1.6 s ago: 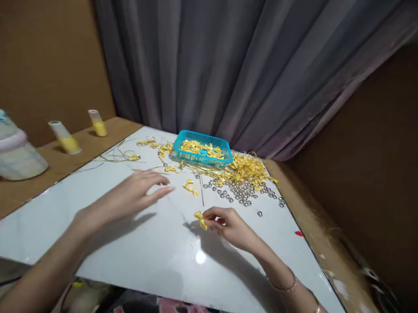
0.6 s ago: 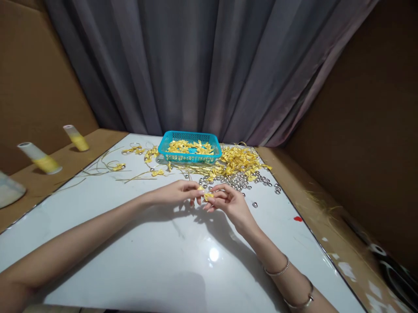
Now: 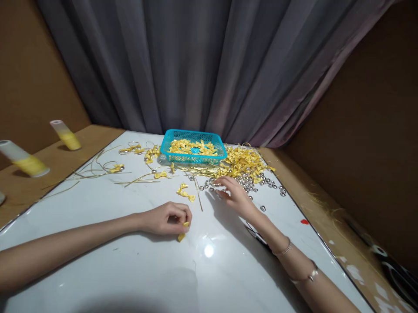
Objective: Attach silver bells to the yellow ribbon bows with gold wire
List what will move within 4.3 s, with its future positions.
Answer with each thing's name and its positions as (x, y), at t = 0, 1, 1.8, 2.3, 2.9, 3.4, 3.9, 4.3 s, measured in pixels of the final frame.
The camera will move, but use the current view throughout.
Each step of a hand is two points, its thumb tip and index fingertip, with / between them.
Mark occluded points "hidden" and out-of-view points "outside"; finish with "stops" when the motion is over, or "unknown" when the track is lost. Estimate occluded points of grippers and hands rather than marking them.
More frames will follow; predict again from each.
yellow ribbon bow: (183, 231) (189, 238) stops
thin gold wire: hidden (182, 184) (191, 201) (209, 208) (215, 206) (216, 209) stops
left hand: (189, 232)/(175, 232) (175, 199)/(190, 183) (182, 220)/(191, 223) (216, 215)/(216, 221) (218, 208)/(214, 211) (217, 207)/(212, 211) (217, 207)/(220, 211) (215, 210)/(221, 214)
right hand: (219, 191)/(212, 186) (177, 187)/(182, 187) (196, 197)/(196, 195) (211, 205)/(212, 211) (227, 204)/(220, 191) (219, 209)/(219, 217) (219, 213)/(220, 226) (226, 220)/(219, 222)

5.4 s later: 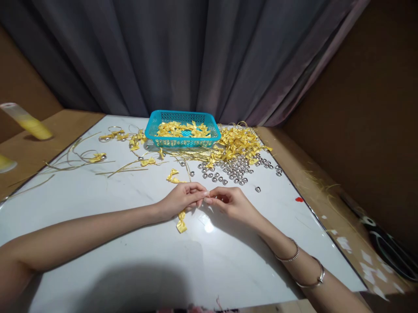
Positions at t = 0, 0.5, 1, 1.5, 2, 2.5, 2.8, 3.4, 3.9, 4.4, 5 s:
left hand: (211, 192)/(207, 198) (207, 194)/(206, 198) (207, 193)/(207, 198) (206, 192)/(206, 197) (207, 191)/(206, 196) (205, 200)/(211, 191) (205, 201)/(208, 192) (205, 201)/(206, 196) (205, 200)/(204, 201) stops
right hand: (206, 200)/(204, 202) (208, 199)/(209, 207) (211, 199)/(204, 201) (212, 197)/(203, 200) (212, 197)/(203, 199) (212, 197)/(204, 202) (210, 199)/(202, 202) (211, 199)/(203, 204) (212, 198)/(205, 200) (215, 197)/(209, 196) (211, 197)/(207, 197)

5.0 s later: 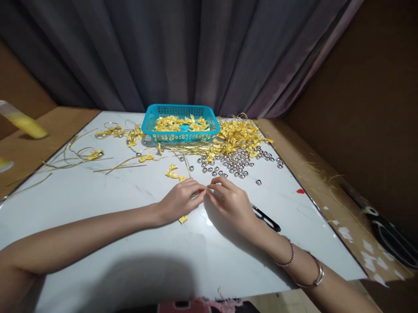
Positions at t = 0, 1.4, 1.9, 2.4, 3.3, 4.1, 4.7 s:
right hand: (211, 191)/(206, 191) (211, 188)/(208, 189) (211, 188)/(210, 189) (210, 189)/(208, 190) (212, 191)/(212, 192) (218, 196)/(215, 194) (215, 195)/(211, 198)

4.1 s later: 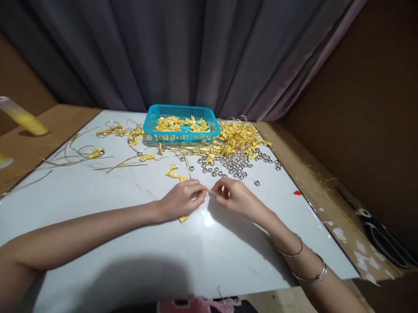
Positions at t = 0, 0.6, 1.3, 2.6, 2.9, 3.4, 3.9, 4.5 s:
thin gold wire: (210, 191) (209, 191) (208, 191) (187, 179) (188, 179) (187, 182) (182, 154) (189, 169)
left hand: (205, 193)/(210, 194) (205, 192)/(210, 194) (205, 193)/(209, 196) (201, 178)/(204, 179) (197, 168)/(201, 167) (194, 164)/(195, 168) (187, 172)/(201, 158) (193, 169)/(186, 184)
right hand: (217, 196)/(214, 194) (215, 195)/(211, 198) (215, 195)/(211, 199) (182, 198)/(179, 194) (181, 196)/(185, 198) (180, 205)/(169, 210) (183, 150)/(180, 139) (191, 149)/(182, 159)

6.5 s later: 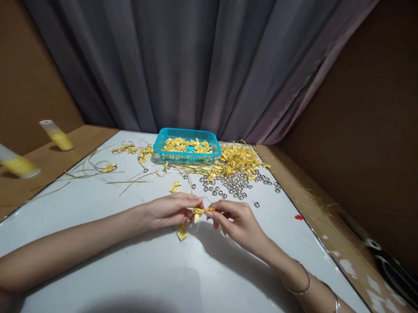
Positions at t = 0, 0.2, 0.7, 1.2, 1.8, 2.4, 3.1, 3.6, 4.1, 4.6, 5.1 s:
yellow ribbon bow: (201, 212) (208, 209) (211, 213) (211, 208) (212, 200) (209, 205) (208, 207) (207, 215) (205, 207) stops
left hand: (205, 204)/(205, 211) (210, 209)/(208, 224) (208, 211)/(204, 222) (205, 206)/(202, 220) (203, 203)/(204, 197) (205, 204)/(208, 208) (206, 207)/(207, 217) (208, 209)/(203, 221) (206, 203)/(200, 215) stops
right hand: (207, 211)/(205, 218) (211, 211)/(213, 222) (211, 209)/(215, 223) (215, 206)/(219, 218) (216, 207)/(216, 216) (215, 207)/(216, 211) (211, 209)/(211, 212) (210, 209)/(209, 212) (218, 206)/(214, 198) (209, 219)/(204, 227) (210, 217)/(206, 231)

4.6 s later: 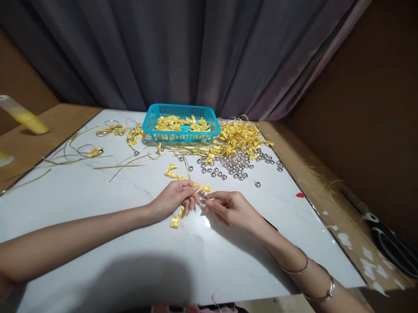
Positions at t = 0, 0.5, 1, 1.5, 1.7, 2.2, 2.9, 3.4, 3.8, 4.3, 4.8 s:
yellow ribbon bow: (203, 188) (203, 188) (203, 191) (202, 192) (202, 192) (202, 195) (201, 197) (201, 197) (203, 200) (203, 203) (208, 207)
left hand: (202, 187)/(199, 200) (202, 188)/(198, 201) (203, 189)/(197, 203) (203, 192)/(196, 204) (204, 193)/(198, 204) (205, 196)/(204, 203) (206, 208)/(213, 191) (202, 200)/(207, 199) (202, 199)/(203, 207) (205, 203)/(206, 211) (207, 204)/(207, 211)
right hand: (207, 202)/(202, 211) (208, 201)/(204, 214) (208, 201)/(207, 218) (206, 201)/(208, 218) (205, 198)/(207, 214) (205, 195)/(210, 187) (206, 191)/(213, 182) (206, 193)/(215, 182) (206, 195)/(214, 187) (206, 198)/(213, 183) (211, 191)/(223, 178)

